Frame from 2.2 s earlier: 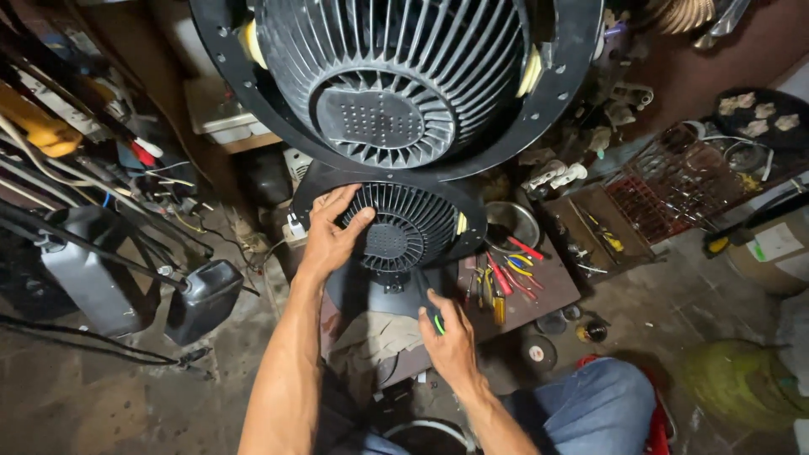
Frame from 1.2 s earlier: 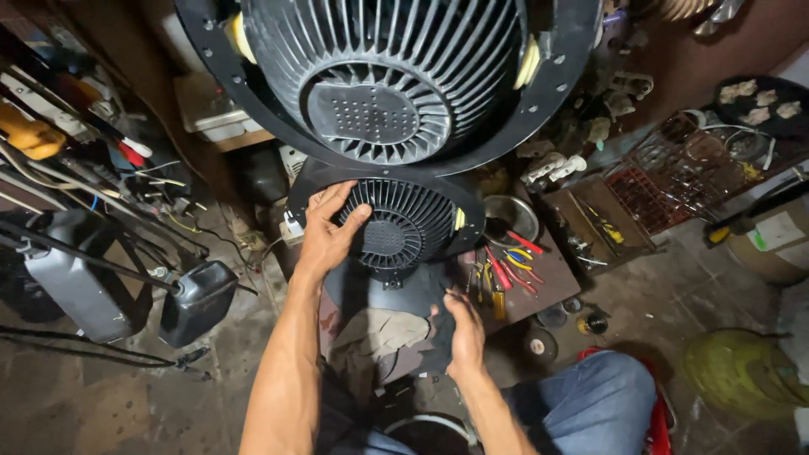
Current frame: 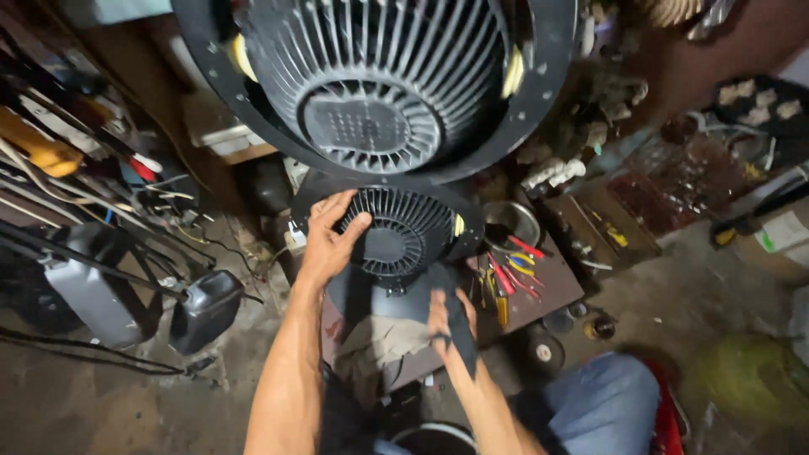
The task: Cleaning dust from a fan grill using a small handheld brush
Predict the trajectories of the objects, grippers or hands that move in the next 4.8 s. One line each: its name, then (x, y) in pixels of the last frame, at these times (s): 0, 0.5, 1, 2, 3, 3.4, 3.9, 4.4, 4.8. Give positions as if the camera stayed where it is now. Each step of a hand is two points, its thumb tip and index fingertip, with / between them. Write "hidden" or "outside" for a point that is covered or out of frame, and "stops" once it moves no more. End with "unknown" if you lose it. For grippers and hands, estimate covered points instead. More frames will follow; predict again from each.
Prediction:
green-handled tool wrapped in dark cloth: (456, 318) (449, 315) (429, 322) (440, 342) (435, 322) (432, 316) (419, 307) (422, 316) (420, 315)
right hand: (458, 290)/(445, 297) (453, 285)/(446, 285) (440, 290)/(425, 294) (445, 312)/(434, 327) (432, 316)/(432, 307) (425, 321)/(431, 307) (410, 312)/(420, 298) (412, 324)/(421, 310) (410, 320)/(420, 306)

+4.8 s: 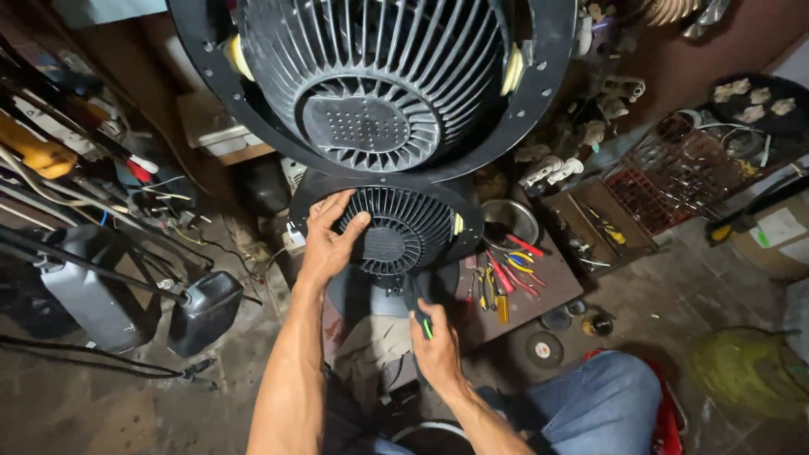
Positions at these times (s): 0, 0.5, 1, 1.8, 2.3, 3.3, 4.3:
green-handled tool wrapped in dark cloth: (421, 316) (407, 303) (406, 323) (419, 305) (416, 322) (406, 318) (411, 332)
right hand: (411, 321)/(420, 307) (400, 313)/(411, 293) (396, 331)/(408, 314) (412, 306)/(418, 294) (407, 325)/(417, 310) (396, 325)/(406, 307) (404, 339)/(413, 321)

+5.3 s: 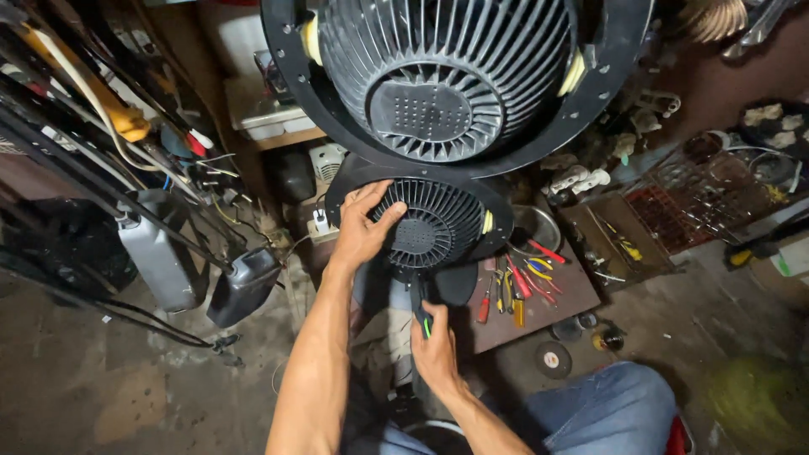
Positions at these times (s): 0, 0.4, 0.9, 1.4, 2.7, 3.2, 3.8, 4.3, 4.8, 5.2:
green-handled tool wrapped in dark cloth: (422, 316) (417, 305) (416, 299) (425, 295) (395, 323) (407, 303) (393, 299) (403, 294) (400, 315) (405, 300)
left hand: (403, 211)/(393, 183) (403, 211)/(392, 183) (406, 211)/(392, 180) (405, 212)/(390, 181) (399, 214)/(395, 187) (383, 213)/(393, 187) stops
right hand: (415, 324)/(424, 307) (409, 312)/(420, 298) (410, 301)/(419, 289) (426, 303)/(421, 286) (391, 329)/(397, 313) (406, 299)/(411, 284) (391, 293)/(397, 280) (398, 287)/(405, 276) (394, 312)/(400, 300) (402, 292)/(410, 279)

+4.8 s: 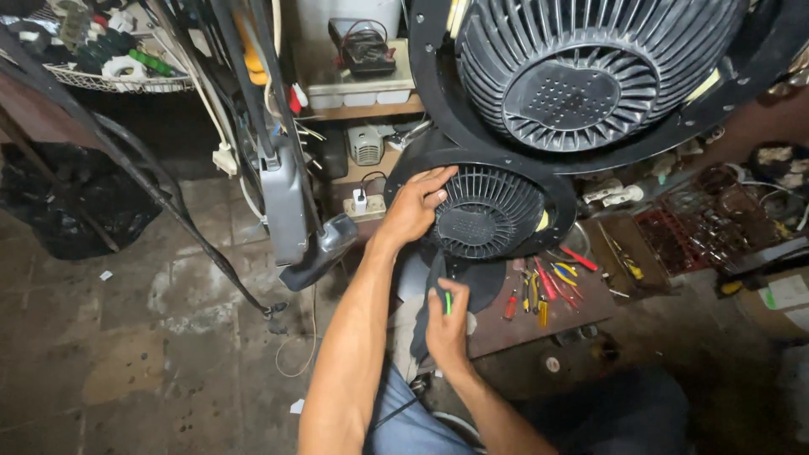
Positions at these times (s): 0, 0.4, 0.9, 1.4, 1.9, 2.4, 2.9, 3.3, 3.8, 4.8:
green-handled tool wrapped in dark cloth: (437, 298) (444, 284) (436, 293) (435, 285) (427, 282) (436, 288) (424, 275) (426, 275) (423, 284) (426, 296)
right hand: (432, 294)/(438, 283) (442, 276)/(451, 264) (431, 289)/(439, 278) (430, 283)/(438, 272) (422, 277)/(430, 268) (432, 290)/(439, 277) (422, 273)/(432, 264) (421, 271)/(432, 265) (417, 284)/(425, 274) (423, 295)/(433, 284)

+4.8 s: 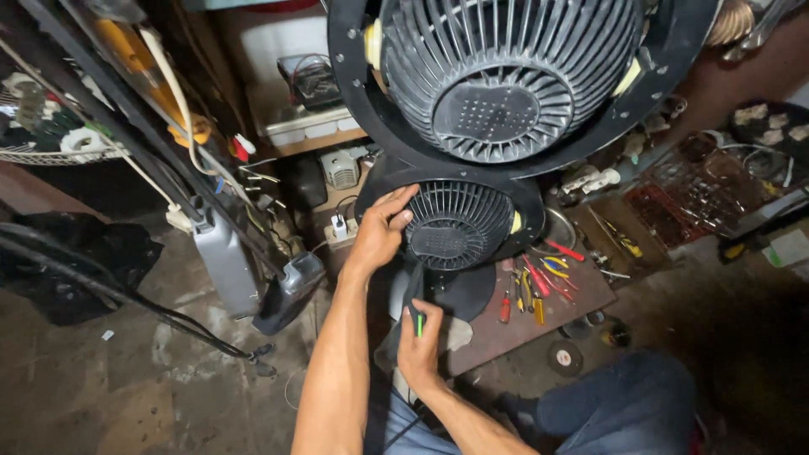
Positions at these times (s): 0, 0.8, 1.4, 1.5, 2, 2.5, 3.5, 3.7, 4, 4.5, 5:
green-handled tool wrapped in dark cloth: (410, 316) (487, 275) (533, 242) (529, 239) (530, 249) (529, 264) (531, 243) (554, 253) (531, 244) (531, 247) (539, 243)
left hand: (409, 217)/(416, 189) (425, 228)/(406, 187) (432, 233)/(413, 191) stops
right hand: (406, 316)/(415, 304) (475, 281)/(484, 263) (528, 234)/(530, 231) (525, 229)/(525, 229) (540, 230)/(536, 241) (531, 244)/(529, 253) (533, 227)/(537, 221) (561, 238)/(566, 235) (541, 231)/(543, 230) (535, 237)/(540, 235) (544, 260)/(535, 242)

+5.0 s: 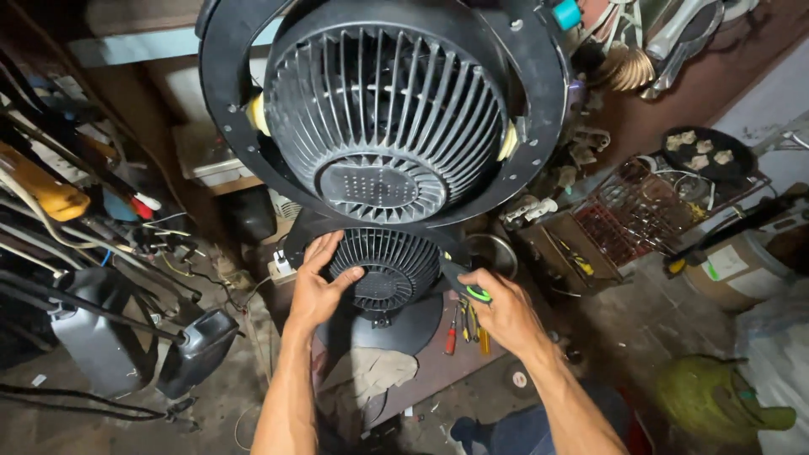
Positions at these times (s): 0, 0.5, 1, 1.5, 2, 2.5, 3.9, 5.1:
right hand: (470, 299)/(460, 282) (468, 293)/(452, 279) (468, 304)/(458, 289) (464, 297)/(457, 296) (479, 312)/(463, 303) (474, 310)/(462, 301) (458, 293)/(464, 279) (462, 302)/(467, 289)

